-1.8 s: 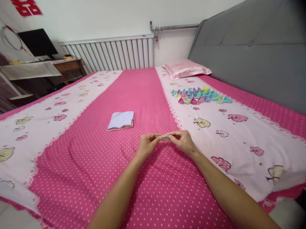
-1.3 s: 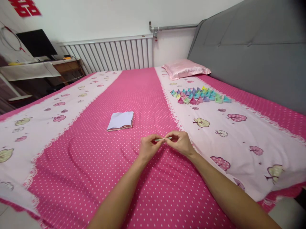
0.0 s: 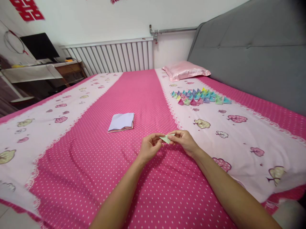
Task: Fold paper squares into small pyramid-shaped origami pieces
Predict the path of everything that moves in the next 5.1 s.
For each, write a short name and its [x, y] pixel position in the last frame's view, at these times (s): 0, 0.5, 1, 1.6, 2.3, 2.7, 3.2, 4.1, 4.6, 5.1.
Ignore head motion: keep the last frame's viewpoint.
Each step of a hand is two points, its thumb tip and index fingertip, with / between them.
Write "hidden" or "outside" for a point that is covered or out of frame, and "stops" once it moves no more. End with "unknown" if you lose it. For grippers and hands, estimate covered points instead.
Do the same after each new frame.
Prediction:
light green origami paper: [166, 139] [164, 139] [163, 138] [166, 141] [166, 141] [166, 142] [165, 145] [164, 138] [164, 141] [164, 141]
left hand: [165, 141]/[166, 137] [162, 138]/[163, 135] [161, 136]/[163, 135] [165, 140]/[165, 141] [163, 140]/[166, 141] [163, 143]/[163, 144] [161, 145]/[166, 145] [164, 138]/[165, 139] [164, 138]/[165, 142] [164, 137]/[164, 142]
right hand: [168, 137]/[167, 135] [165, 139]/[165, 138] [166, 137]/[166, 138] [166, 140]/[165, 141] [166, 139]/[165, 140] [165, 143]/[164, 143] [165, 143]/[165, 144] [166, 137]/[165, 132] [167, 135]/[165, 137] [167, 134]/[165, 136]

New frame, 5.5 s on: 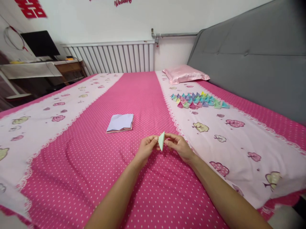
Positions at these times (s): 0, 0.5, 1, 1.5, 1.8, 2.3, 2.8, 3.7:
left hand: [161, 138]/[163, 142] [162, 138]/[163, 141] [172, 149]/[171, 137] [163, 142]/[165, 137] [168, 145]/[168, 141] [170, 147]/[169, 150] [172, 147]/[170, 151] [163, 141]/[162, 138]
right hand: [165, 143]/[161, 135] [165, 142]/[160, 137] [168, 141]/[163, 137] [166, 140]/[159, 134] [164, 140]/[164, 128] [165, 139]/[166, 143] [164, 141]/[167, 145] [165, 139]/[161, 139]

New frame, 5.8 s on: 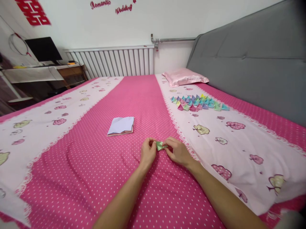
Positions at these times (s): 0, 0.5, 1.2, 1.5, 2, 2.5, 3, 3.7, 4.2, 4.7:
light green origami paper: [160, 146] [161, 145] [161, 145] [161, 147] [161, 146] [161, 146] [160, 145] [163, 137] [215, 111] [216, 108]
left hand: [154, 142]/[156, 141] [156, 145]/[158, 146] [156, 144]/[158, 144] [156, 146]/[159, 144] [156, 146]/[158, 145] [156, 144]/[160, 142] [146, 140]/[151, 134] [144, 138]/[147, 135] [172, 143]/[164, 132] [182, 141]/[174, 132]
right hand: [167, 148]/[162, 147] [164, 150]/[164, 149] [165, 144]/[165, 150] [164, 147]/[163, 147] [165, 148]/[163, 149] [165, 146]/[162, 145] [171, 144]/[163, 137] [169, 139]/[168, 141] [222, 115]/[217, 114] [221, 109]/[217, 109]

